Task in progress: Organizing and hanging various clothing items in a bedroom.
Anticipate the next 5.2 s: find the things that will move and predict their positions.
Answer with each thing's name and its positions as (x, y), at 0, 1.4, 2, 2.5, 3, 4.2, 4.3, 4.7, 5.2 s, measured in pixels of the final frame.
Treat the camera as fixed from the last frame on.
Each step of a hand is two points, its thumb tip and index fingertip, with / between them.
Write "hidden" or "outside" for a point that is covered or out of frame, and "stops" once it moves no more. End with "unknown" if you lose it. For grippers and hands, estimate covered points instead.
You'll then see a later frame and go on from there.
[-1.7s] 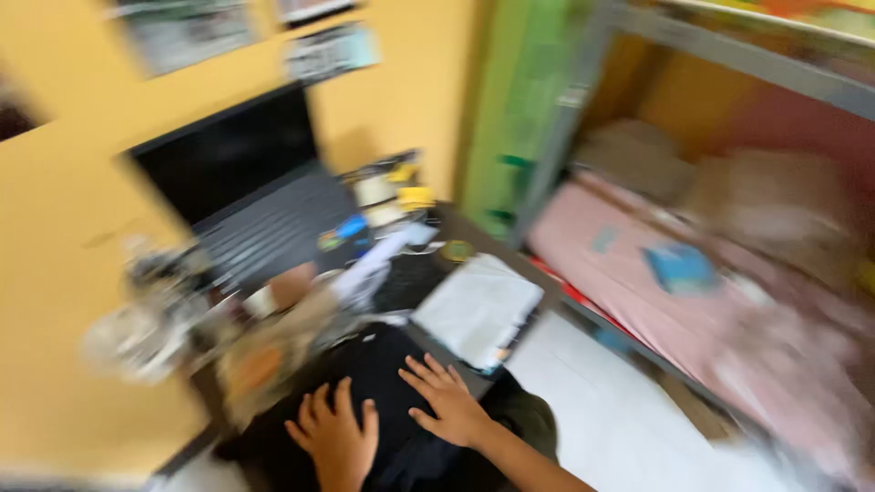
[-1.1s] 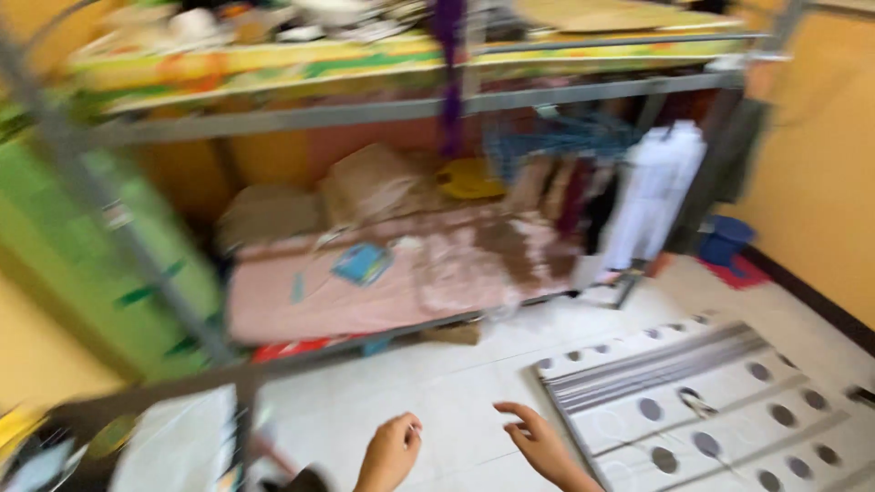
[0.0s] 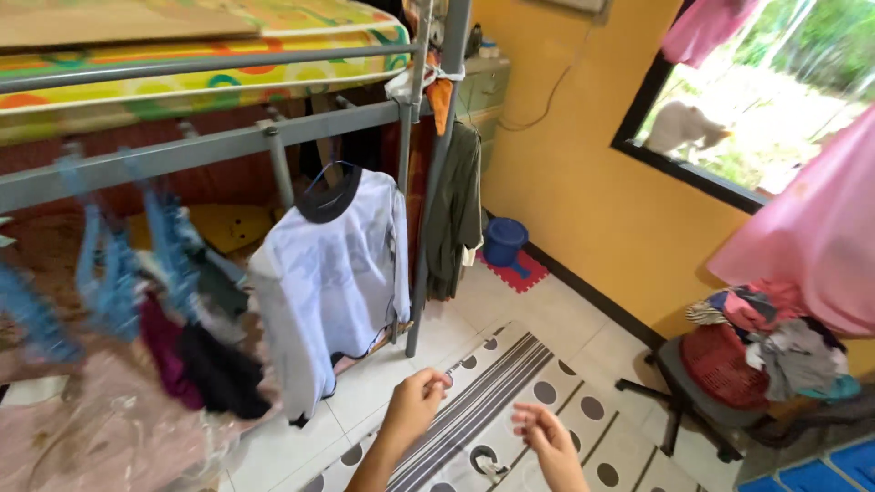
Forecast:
olive zip jacket: hidden (407, 88) (395, 89) (400, 83) (412, 122) (439, 73) (440, 70) (439, 67) (439, 85)
left hand: (440, 384)/(448, 385) (453, 139)/(454, 136) (386, 101)/(362, 79) (386, 82)/(384, 80) (430, 132)/(433, 138) (421, 64)/(406, 56) (415, 58)/(406, 55) (400, 34)/(397, 31) (428, 71)/(427, 75)
right hand: (529, 420)/(517, 408) (478, 137)/(471, 137) (422, 134)/(416, 134) (403, 123)/(398, 95) (427, 146)/(402, 141) (414, 75)/(403, 77) (415, 68)/(404, 68) (429, 80)/(418, 85) (403, 86)/(398, 84)

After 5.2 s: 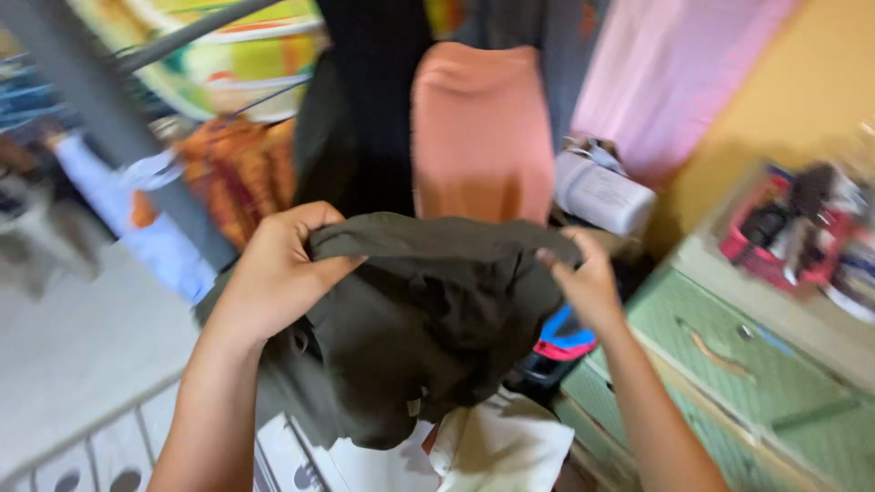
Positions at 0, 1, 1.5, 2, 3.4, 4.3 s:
olive zip jacket: (417, 321) outside outside outside outside outside
left hand: (358, 256)/(344, 259) outside outside outside outside outside
right hand: (539, 254)/(549, 243) (307, 418)/(307, 409) (157, 407)/(157, 381) (112, 438)/(82, 418) (179, 427)/(158, 410) outside

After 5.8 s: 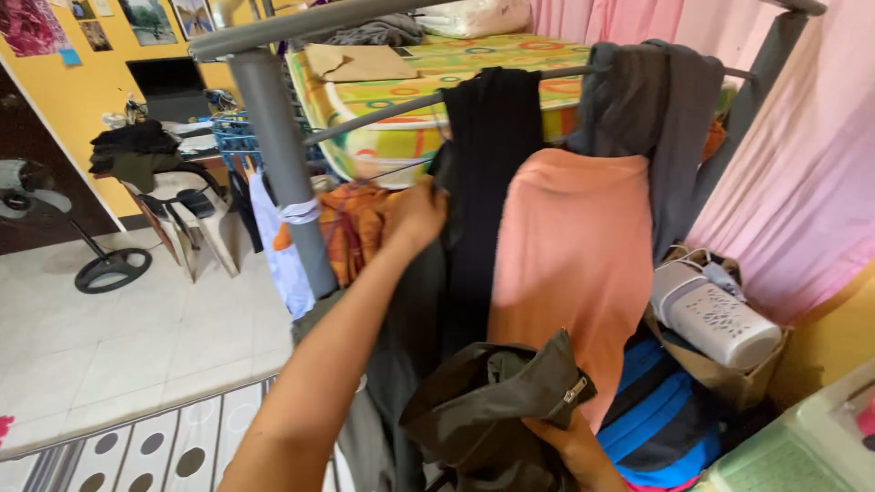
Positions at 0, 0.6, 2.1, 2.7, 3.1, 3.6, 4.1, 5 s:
olive zip jacket: (492, 417) (498, 393) outside outside outside outside outside outside
dark green jacket on blue hanger: (414, 301) (325, 396) hidden outside outside outside outside outside
left hand: (447, 194)/(428, 186) (216, 320)/(229, 309) outside outside outside outside outside outside
right hand: (528, 420)/(534, 382) (521, 360)/(510, 340) outside outside outside/(110, 420) (70, 481)/(79, 446) outside outside

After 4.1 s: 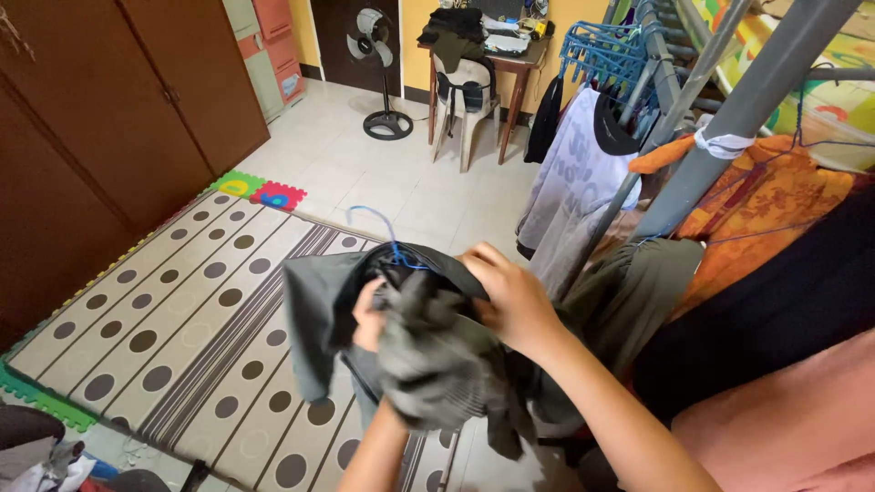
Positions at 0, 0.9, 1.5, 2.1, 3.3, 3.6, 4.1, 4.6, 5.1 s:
olive zip jacket: (437, 362) (406, 420) (437, 369) (462, 389) (472, 414) (499, 382) (535, 366) (536, 375) (459, 391)
dark green jacket on blue hanger: (376, 314) (383, 279) (399, 300) (443, 357) (449, 347) (491, 351) (525, 346) (520, 354) (440, 361)
black pants: (766, 301) (766, 301) (766, 301) (766, 301) (766, 301) (766, 301) (766, 301) outside (665, 377)
left hand: (416, 306)/(398, 307) (416, 309)/(408, 297) (459, 260)/(454, 250) (464, 421)/(400, 385) (496, 336)/(485, 320) (484, 278)/(459, 268) (522, 276)/(495, 280) (515, 295)/(488, 299) (452, 282)/(417, 289)
right hand: (476, 296)/(459, 260) (435, 341)/(403, 323) (466, 299)/(434, 277) (503, 288)/(484, 258) (516, 273)/(506, 258) (543, 283)/(537, 268) (845, 190)/outside outside/(834, 244) (691, 324)/(653, 321)

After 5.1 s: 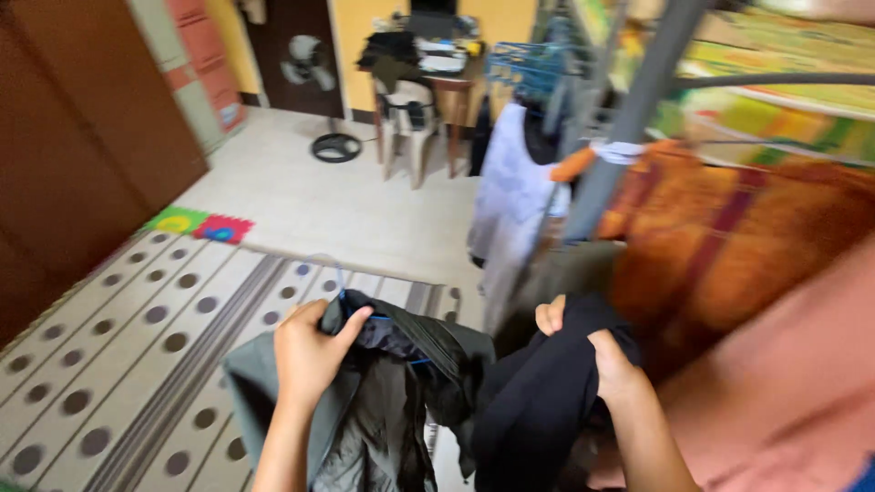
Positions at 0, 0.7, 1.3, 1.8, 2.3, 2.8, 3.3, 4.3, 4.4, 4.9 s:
olive zip jacket: (376, 424) (252, 257) (348, 144) hidden hidden hidden hidden hidden hidden hidden
dark green jacket on blue hanger: (369, 390) (301, 277) (386, 161) (430, 96) (496, 71) (572, 99) (576, 123) stops
black pants: (547, 396) (377, 236) (409, 162) (421, 39) (481, 18) (525, 65) (512, 68) (438, 26) (427, 20) outside
left hand: (365, 310)/(331, 320) (275, 162)/(263, 171) (374, 73)/(377, 75) (441, 25)/(446, 24) (524, 5)/(527, 9) (609, 28)/(604, 39) (573, 11)/(582, 3) (435, 29)/(444, 38) (423, 28)/(433, 43) (405, 4)/(409, 3)
right hand: (590, 334)/(563, 332) (410, 230)/(396, 221) (396, 168)/(402, 175) (452, 68)/(454, 65) (499, 46)/(502, 42) (534, 71)/(541, 72) (524, 68)/(537, 69) (469, 59)/(470, 66) (456, 43)/(458, 50) (456, 7)/(460, 8)

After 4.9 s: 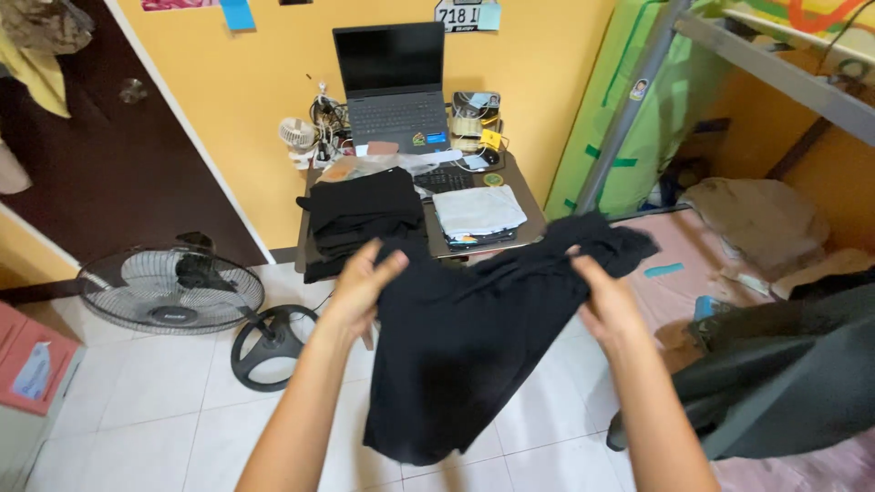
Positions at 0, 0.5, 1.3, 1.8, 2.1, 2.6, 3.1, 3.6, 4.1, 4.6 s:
black pants: (472, 335) (469, 313) (501, 313) (469, 313) (500, 283) (486, 292) (468, 273) (490, 246) (499, 77) (367, 83)
left hand: (403, 258)/(399, 238) (392, 249)/(413, 247) (416, 182)/(393, 175) (544, 222)/(515, 184) (512, 210)/(531, 174) (396, 169)/(403, 134) (395, 134)/(392, 104) (366, 47)/(359, 24) outside outside
right hand: (567, 259)/(559, 241) (604, 248)/(613, 241) (617, 268)/(602, 258) (583, 225)/(539, 195) (512, 319)/(543, 278) (563, 336)/(558, 328) (526, 363)/(536, 342) (609, 318)/(606, 289) (631, 134)/(628, 116) (506, 203)/(501, 185)

